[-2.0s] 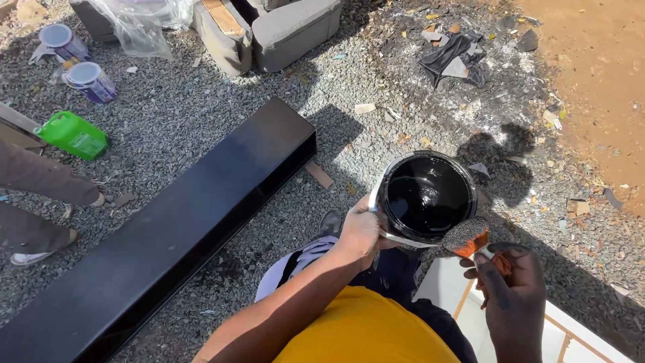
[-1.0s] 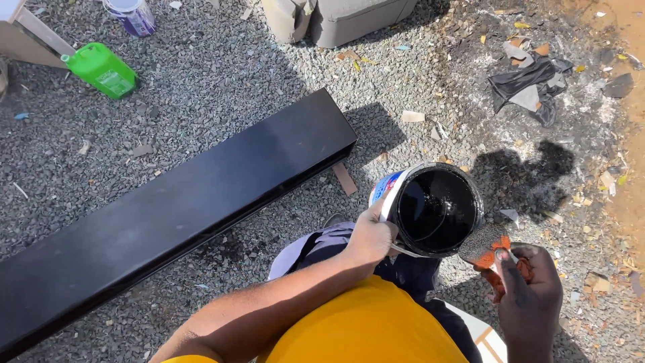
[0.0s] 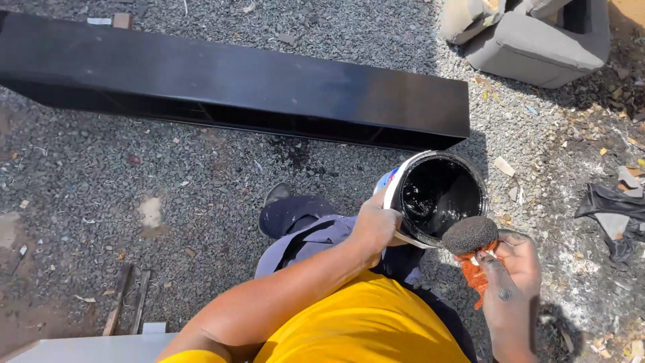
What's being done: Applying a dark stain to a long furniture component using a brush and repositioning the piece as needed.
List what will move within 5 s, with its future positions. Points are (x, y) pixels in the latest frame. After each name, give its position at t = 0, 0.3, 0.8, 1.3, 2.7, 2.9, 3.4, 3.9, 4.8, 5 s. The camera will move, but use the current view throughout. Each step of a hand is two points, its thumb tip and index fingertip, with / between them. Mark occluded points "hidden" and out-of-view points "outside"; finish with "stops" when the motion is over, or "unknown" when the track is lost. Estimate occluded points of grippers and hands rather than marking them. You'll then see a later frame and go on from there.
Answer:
blue paint can of black stain: (433, 200) (314, 164) (114, 127) (54, 186) outside outside outside outside outside outside
sponge applicator with orange cloth grip: (476, 250) (364, 197) (184, 199) (94, 265) outside outside outside outside outside outside
left hand: (394, 224)/(399, 179) (273, 196)/(282, 148) (76, 164)/(97, 122) (5, 216)/(54, 171) outside outside outside outside outside outside
right hand: (481, 258)/(492, 239) (368, 203)/(377, 186) (184, 201)/(200, 184) (85, 272)/(113, 253) outside outside outside outside outside outside

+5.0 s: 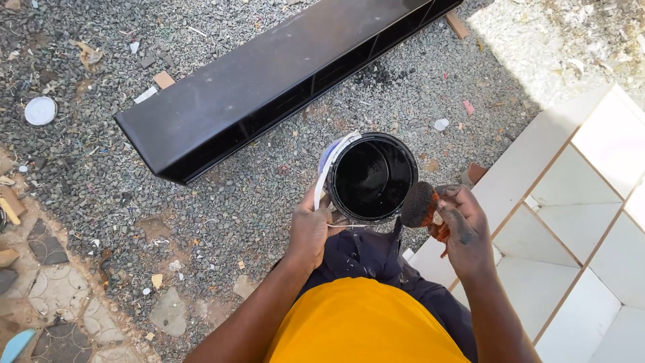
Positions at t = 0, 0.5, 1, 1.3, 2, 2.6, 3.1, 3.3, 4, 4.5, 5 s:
blue paint can of black stain: (370, 176) (359, 174) (354, 176) (343, 180) (257, 219) (215, 199) (251, 186) (260, 184) stops
sponge applicator with orange cloth grip: (424, 209) (423, 203) (415, 203) (407, 202) (286, 244) (180, 223) (206, 173) (234, 166) (236, 188) (174, 176) (177, 173)
long black wooden shelf unit: (300, 73) (300, 73) (300, 73) (300, 73) (300, 73) (300, 73) (300, 73) (300, 73) (300, 73) (300, 73) (220, 98)
left hand: (331, 217)/(318, 177) (318, 224)/(305, 181) (325, 229)/(306, 194) (326, 247)/(302, 215) (224, 308)/(200, 291) (155, 248)/(144, 221) (214, 184)/(205, 175) (232, 185)/(221, 181) (185, 174)/(193, 173) (106, 114)/(110, 118) (140, 101)/(141, 106)
right hand: (440, 206)/(431, 198) (442, 188)/(439, 186) (417, 209)/(415, 195) (413, 210)/(411, 193) (289, 247)/(288, 223) (168, 231)/(189, 226) (202, 170)/(214, 185) (233, 167)/(239, 175) (232, 185)/(238, 189) (175, 168)/(174, 174) (179, 165)/(177, 169)

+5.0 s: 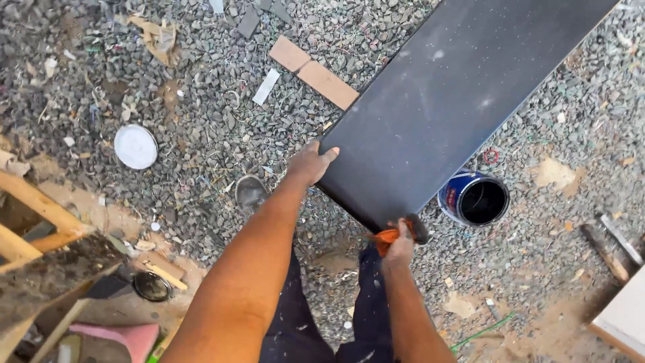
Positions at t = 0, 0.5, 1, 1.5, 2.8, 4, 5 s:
blue paint can of black stain: (474, 198) (474, 198) (474, 198) (474, 198) (474, 198) (469, 191) (400, 189)
sponge applicator with orange cloth grip: (403, 234) (360, 205) (294, 188) (280, 222) (461, 222) (472, 213) (401, 196)
long black wooden shelf unit: (453, 96) (404, 81) (341, 62) (347, 94) (292, 180) stops
left hand: (337, 147)/(318, 144) (281, 77)/(284, 104) (202, 40)/(223, 69) (197, 96)/(209, 119) (440, 215)/(436, 208) (446, 219)/(435, 209) (387, 270)/(384, 260)
right hand: (401, 220)/(394, 223) (355, 188)/(353, 194) (286, 177)/(284, 193) (276, 209)/(275, 224) (449, 225)/(449, 222) (473, 223)/(466, 207) (403, 199)/(403, 194)

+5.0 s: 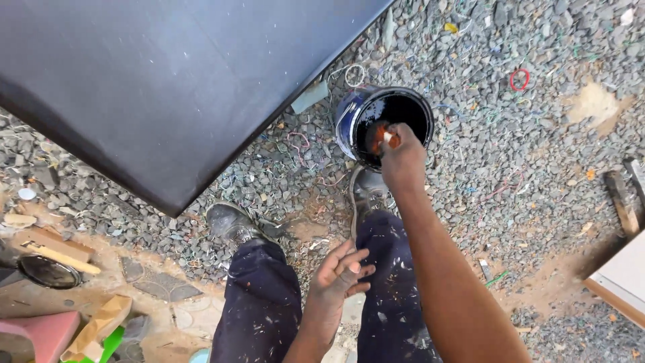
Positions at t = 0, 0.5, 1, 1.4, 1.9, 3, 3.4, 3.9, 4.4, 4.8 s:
sponge applicator with orange cloth grip: (382, 138) (379, 120) (375, 120) (382, 137) (385, 116) (384, 142) (328, 176) (219, 169) (293, 72) (397, 7)
left hand: (355, 263)/(352, 239) (371, 245)/(371, 225) (362, 241)/(365, 222) (347, 233)/(354, 216) (342, 232)/(351, 212) (323, 222)/(334, 210) (218, 223)/(242, 208) (217, 217)/(233, 206) (223, 218)/(237, 201) (236, 220)/(252, 205)
right hand: (385, 143)/(385, 136) (391, 123)/(380, 128) (391, 125)/(381, 113) (394, 135)/(387, 128) (391, 118)/(383, 120) (391, 131)/(392, 133) (334, 168)/(324, 159) (222, 174)/(223, 179) (286, 83)/(288, 84) (398, 8)/outside

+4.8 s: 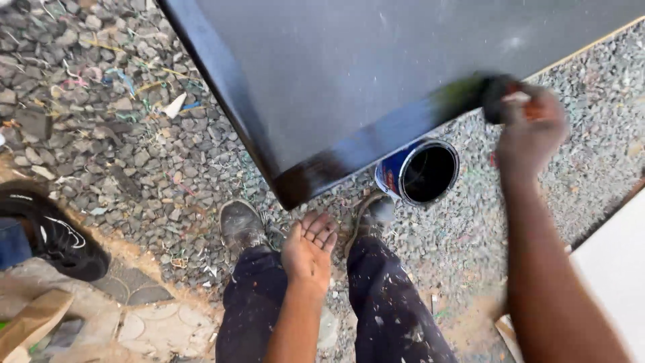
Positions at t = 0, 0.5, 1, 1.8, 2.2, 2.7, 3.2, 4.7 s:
sponge applicator with orange cloth grip: (509, 101) (400, 131) (279, 166) (501, 60) (163, 192) (425, 191) (416, 162) (438, 156)
left hand: (294, 223)/(315, 212) (337, 207)/(344, 191) (345, 210)/(355, 194) (334, 198)/(354, 188) (336, 196)/(351, 186) (399, 209)/(398, 196) (414, 222)/(405, 209) (421, 221)/(431, 240)
right hand: (508, 102)/(510, 91) (410, 142)/(414, 145) (290, 170)/(299, 174) (506, 65)/(511, 54) (164, 198)/(180, 202) (426, 193)/(428, 188) (418, 169)/(411, 168) (451, 152)/(429, 128)

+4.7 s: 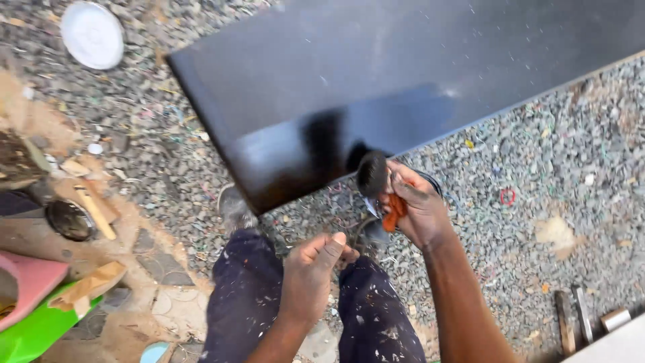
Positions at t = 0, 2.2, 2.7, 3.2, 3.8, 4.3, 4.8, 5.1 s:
sponge applicator with orange cloth grip: (381, 185) (248, 119) (224, 108) (202, 91) (127, 111) outside (233, 147) (252, 249)
left hand: (340, 233)/(353, 251) (194, 131)/(220, 166) (181, 109)/(216, 152) (157, 96)/(194, 127) (92, 77)/(148, 122) (127, 156)/(172, 183) (97, 242)/(141, 246) (191, 263)/(227, 269)
right hand: (385, 182)/(380, 161) (267, 135)/(275, 121) (240, 116)/(235, 125) (219, 110)/(213, 99) (147, 128)/(141, 124) (401, 2)/outside (231, 166)/(234, 165) (255, 264)/(259, 257)

